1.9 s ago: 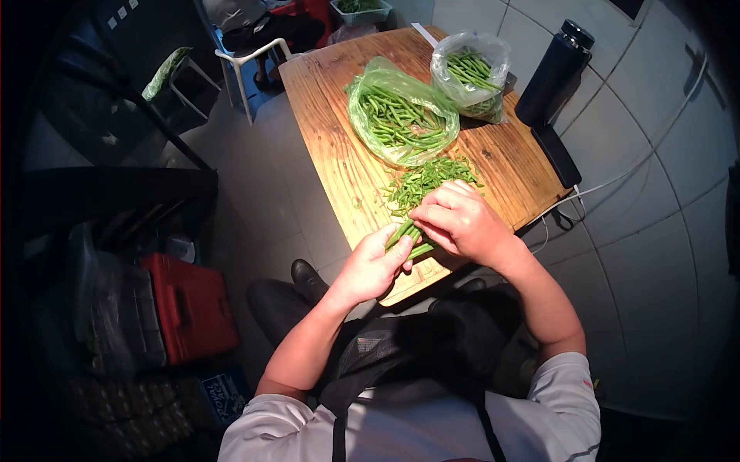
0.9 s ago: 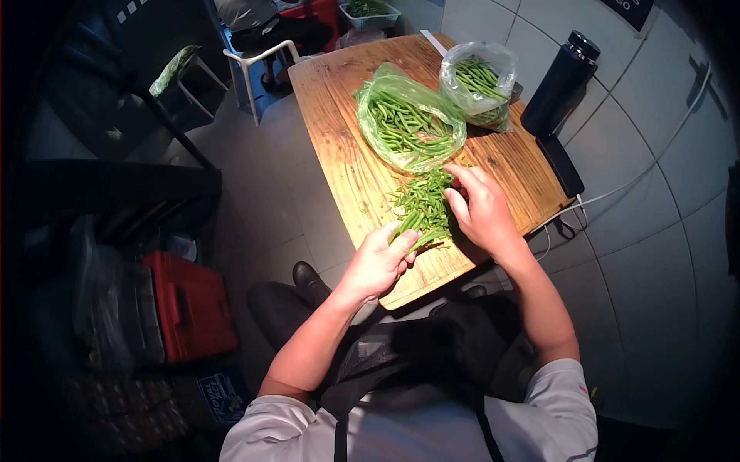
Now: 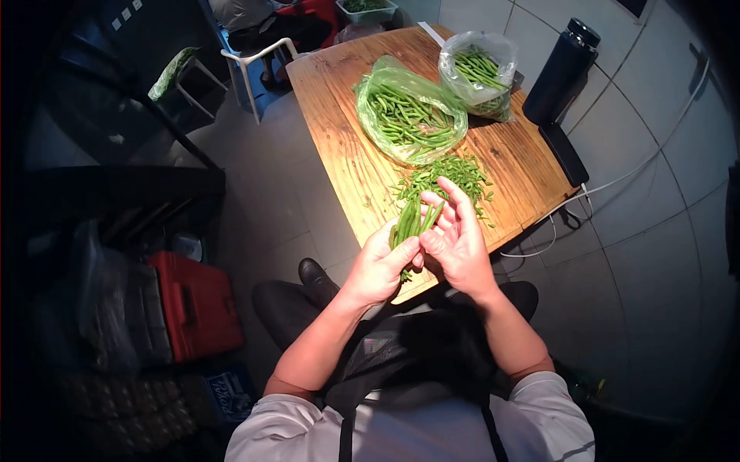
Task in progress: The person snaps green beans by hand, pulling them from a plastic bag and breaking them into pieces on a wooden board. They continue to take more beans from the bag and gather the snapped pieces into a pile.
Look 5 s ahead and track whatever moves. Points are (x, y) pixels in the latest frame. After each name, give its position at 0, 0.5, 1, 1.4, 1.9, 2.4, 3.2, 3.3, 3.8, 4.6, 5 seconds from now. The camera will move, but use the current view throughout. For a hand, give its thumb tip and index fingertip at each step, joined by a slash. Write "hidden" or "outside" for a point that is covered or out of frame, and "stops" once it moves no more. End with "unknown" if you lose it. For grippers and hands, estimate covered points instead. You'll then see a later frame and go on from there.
small bunch of trimmed green beans: (410, 231) (424, 249) (426, 249) (429, 249) (428, 256) (428, 276) (431, 273) (430, 268) (494, 137) (479, 59) hidden
left hand: (419, 239)/(428, 224) (409, 244)/(435, 235) (407, 233)/(437, 226) (411, 231)/(442, 227) (423, 243)/(445, 239) (444, 282)/(443, 286) (433, 292)/(403, 209) (429, 282)/(396, 197) (482, 193)/(471, 142) (449, 51)/(450, 52) (437, 48)/(439, 44)
right hand: (423, 230)/(442, 181) (428, 231)/(424, 200) (431, 230)/(425, 198) (469, 202)/(430, 197) (471, 209)/(425, 211) (419, 261)/(405, 252) (420, 277)/(414, 263) (421, 271)/(419, 255) (508, 138)/(508, 128) (494, 52)/(496, 44) (500, 53)/(501, 39)

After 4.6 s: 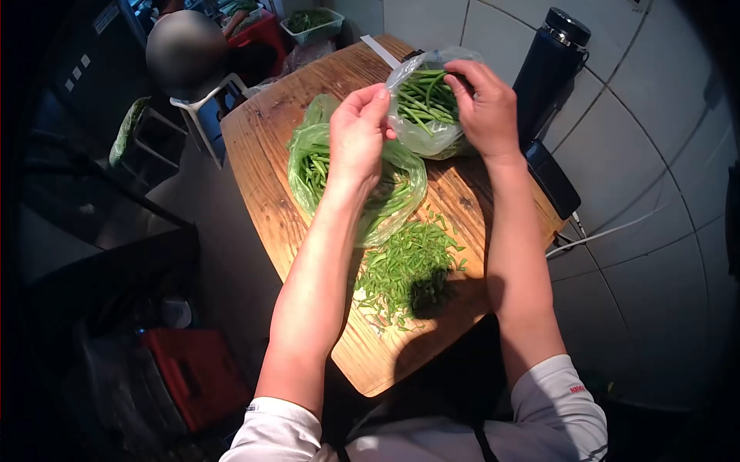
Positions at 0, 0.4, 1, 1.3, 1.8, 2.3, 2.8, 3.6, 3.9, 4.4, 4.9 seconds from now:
left hand: (386, 89)/(389, 87) (369, 90)/(372, 81) (370, 92)/(368, 83) (422, 120)/(388, 67) (408, 120)/(405, 111) (408, 118)/(397, 111) (390, 173)/(352, 116) (313, 275)/(312, 270) (311, 272)/(310, 269) (305, 274)/(305, 273) (295, 135)/(257, 136)
right hand: (450, 78)/(451, 66) (458, 79)/(458, 56) (466, 96)/(444, 62) (463, 85)/(468, 67) (481, 78)/(485, 80) (481, 82)/(465, 91) (493, 84)/(479, 80) (379, 162)/(399, 143) (389, 141)/(408, 130) (394, 134)/(410, 127) (353, 188)/(340, 182)

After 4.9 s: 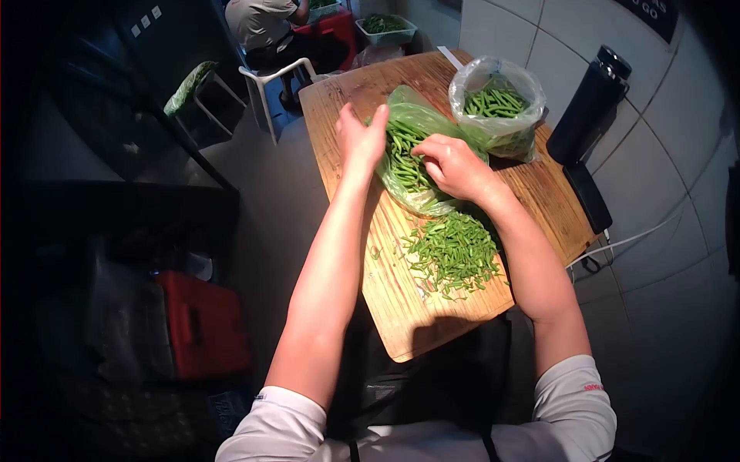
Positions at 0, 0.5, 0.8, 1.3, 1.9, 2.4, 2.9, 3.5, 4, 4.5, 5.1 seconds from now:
left hand: (386, 107)/(347, 103) (381, 119)/(380, 116) (358, 117)/(352, 120) (373, 121)/(355, 111) (374, 132)/(357, 108) (384, 132)/(367, 112) (409, 140)/(389, 100) (395, 143)/(377, 102) (395, 147)/(375, 106) (396, 138)/(377, 101) (391, 128)/(381, 107)
right hand: (429, 160)/(419, 153) (393, 164)/(408, 106) (399, 149)/(407, 111) (428, 130)/(421, 105) (426, 150)/(424, 113) (430, 161)/(419, 129) (430, 157)/(425, 108) (442, 137)/(438, 125) (426, 167)/(429, 135) (439, 152)/(441, 121) (441, 147)/(434, 115)

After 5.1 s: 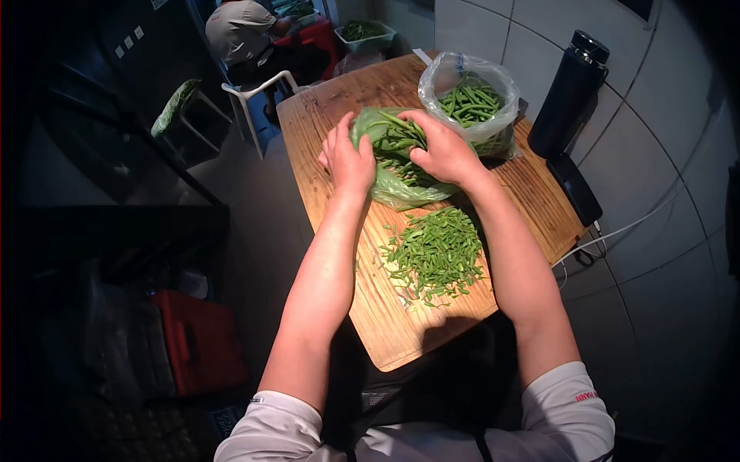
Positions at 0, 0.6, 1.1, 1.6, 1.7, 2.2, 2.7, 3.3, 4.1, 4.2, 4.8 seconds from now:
bunch of long untrimmed green beans: (407, 134) (405, 145) (407, 143) (432, 115) (433, 114) (457, 108) (431, 120) (450, 112) (438, 117) (419, 124) (400, 138)
left hand: (364, 137)/(352, 117) (387, 148)/(387, 136) (392, 161)/(391, 150) (397, 146)/(388, 128) (424, 152)/(403, 115) (417, 163)/(413, 146) (395, 147)/(382, 134) (431, 157)/(401, 109) (393, 130)/(364, 100) (435, 152)/(408, 107) (421, 155)/(410, 113)
right hand: (413, 152)/(404, 120) (415, 158)/(407, 129) (416, 155)/(415, 129) (416, 119)/(420, 97) (416, 118)/(420, 94) (445, 97)/(450, 73) (415, 118)/(418, 95) (443, 95)/(451, 75) (423, 108)/(427, 85) (406, 120)/(408, 100) (409, 118)/(396, 119)

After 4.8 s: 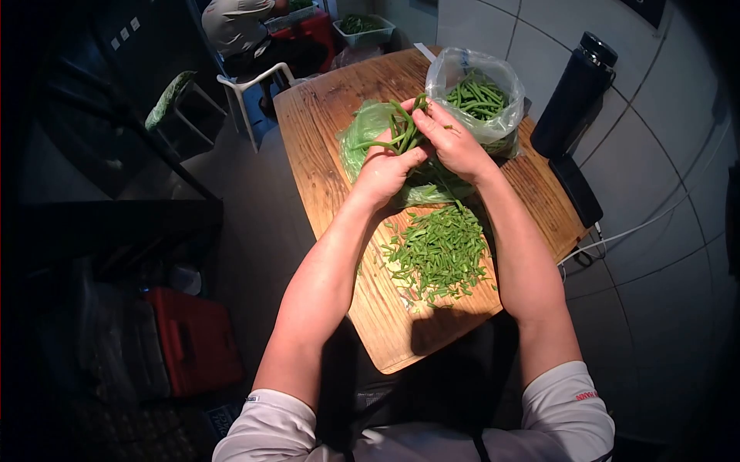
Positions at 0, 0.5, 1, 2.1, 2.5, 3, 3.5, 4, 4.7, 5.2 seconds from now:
bunch of long untrimmed green beans: (406, 134) (406, 135) (399, 125) (414, 139) (414, 222) (409, 306) (404, 250) (404, 202) (387, 228) (413, 317)
left hand: (427, 152)/(416, 108) (424, 141)/(427, 136) (420, 140)/(419, 130) (436, 141)/(432, 119) (415, 205)/(436, 206) (419, 298)/(432, 306) (417, 229)/(428, 226) (393, 173)/(410, 170) (382, 204)/(397, 205) (424, 300)/(444, 297)
right hand: (416, 113)/(402, 113) (402, 123)/(399, 111) (393, 138)/(389, 128) (410, 115)/(412, 83) (408, 184)/(406, 145) (395, 254)/(401, 245) (410, 195)/(414, 180) (409, 157)/(403, 160) (399, 131)/(406, 123) (422, 257)/(413, 218)

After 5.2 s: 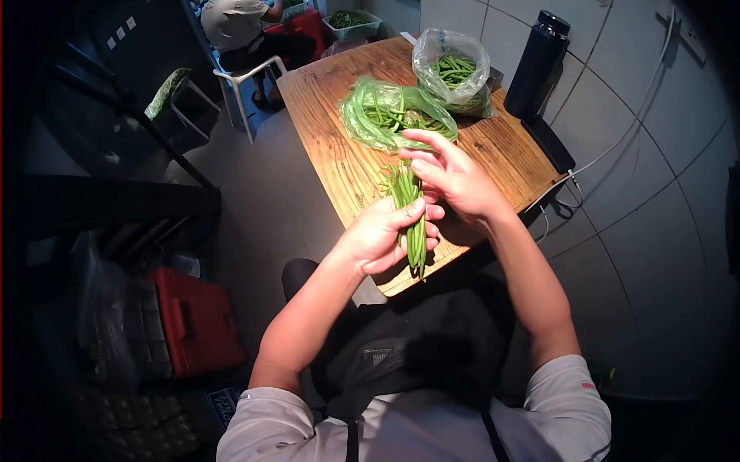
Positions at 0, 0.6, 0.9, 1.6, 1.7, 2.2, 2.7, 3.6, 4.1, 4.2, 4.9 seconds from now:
bunch of long untrimmed green beans: (410, 217) (414, 241) (412, 247) (399, 240) (398, 240) (395, 238) (401, 241) (405, 249) (394, 246) (389, 243) (385, 242)
left hand: (418, 199)/(435, 200) (421, 236)/(436, 236) (418, 247)/(430, 254) (408, 234)/(423, 233) (408, 232)/(422, 232) (404, 231)/(417, 235) (413, 238)/(423, 236) (415, 245)/(425, 249) (408, 245)/(416, 243) (402, 240)/(412, 240) (397, 243)/(401, 251)
right hand: (414, 163)/(404, 142) (414, 219)/(409, 185) (416, 232)/(406, 194) (415, 227)/(411, 218) (415, 224)/(410, 215) (415, 231)/(412, 222) (421, 223)/(424, 222) (423, 219)/(416, 211) (426, 222)/(424, 199) (430, 217)/(426, 197) (430, 227)/(429, 222)

